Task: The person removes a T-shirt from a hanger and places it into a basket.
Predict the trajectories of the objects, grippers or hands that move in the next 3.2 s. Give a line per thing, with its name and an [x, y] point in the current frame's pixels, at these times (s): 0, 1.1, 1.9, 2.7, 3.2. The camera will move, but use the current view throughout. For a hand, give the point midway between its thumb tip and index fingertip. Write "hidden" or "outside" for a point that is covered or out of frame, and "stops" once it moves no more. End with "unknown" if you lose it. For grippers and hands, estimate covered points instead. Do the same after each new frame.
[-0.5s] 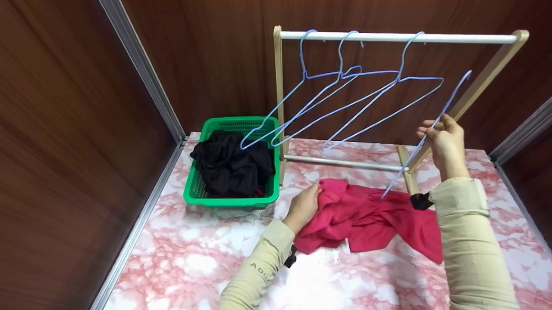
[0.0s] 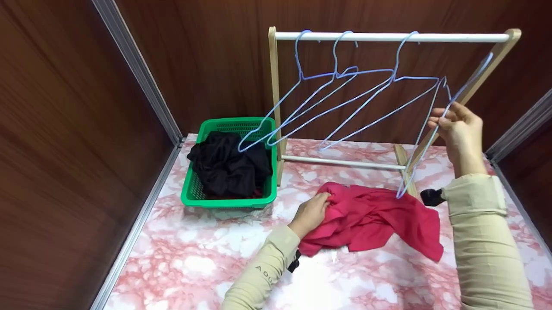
blue wire hanger: [434, 129] [439, 112] [433, 117] [435, 119] hidden
left hand: [334, 198] [337, 206] [338, 220] [337, 216] unknown
right hand: [450, 109] [451, 83] [443, 90] [443, 91] unknown

